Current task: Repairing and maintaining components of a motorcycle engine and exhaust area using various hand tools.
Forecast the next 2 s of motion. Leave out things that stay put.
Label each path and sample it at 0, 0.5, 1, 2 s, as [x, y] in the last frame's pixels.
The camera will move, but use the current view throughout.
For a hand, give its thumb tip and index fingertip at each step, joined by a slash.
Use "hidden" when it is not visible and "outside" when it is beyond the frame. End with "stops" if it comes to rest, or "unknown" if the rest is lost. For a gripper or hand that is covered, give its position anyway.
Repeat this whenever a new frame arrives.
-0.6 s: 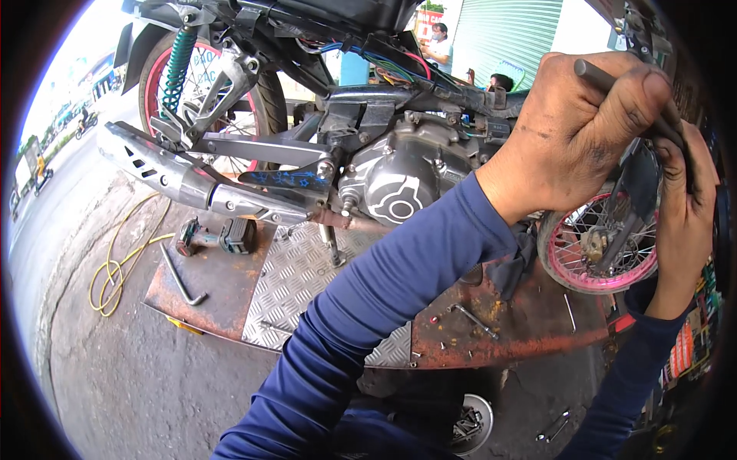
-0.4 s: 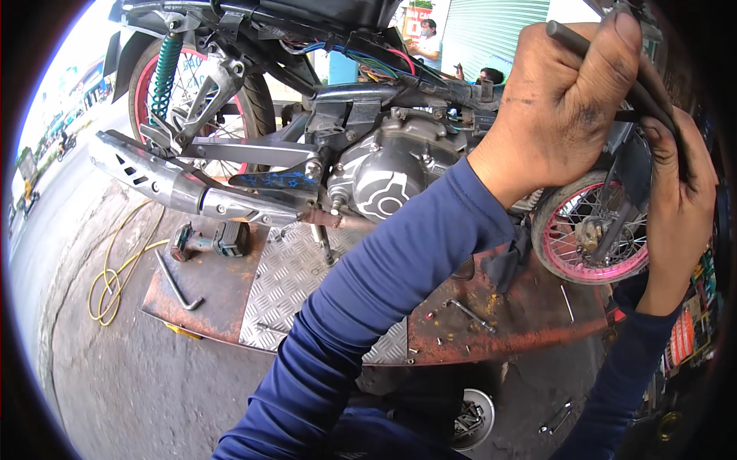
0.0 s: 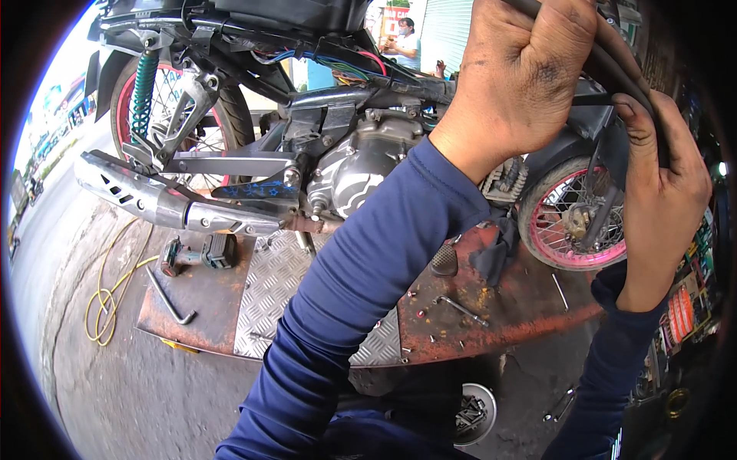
dark metal T-handle socket wrench: [616, 92] [614, 89] [663, 259] [503, 316]
right hand: [635, 106]/[641, 85] [624, 94]/[635, 80] [681, 266]/[681, 262] [496, 333]/[506, 327]

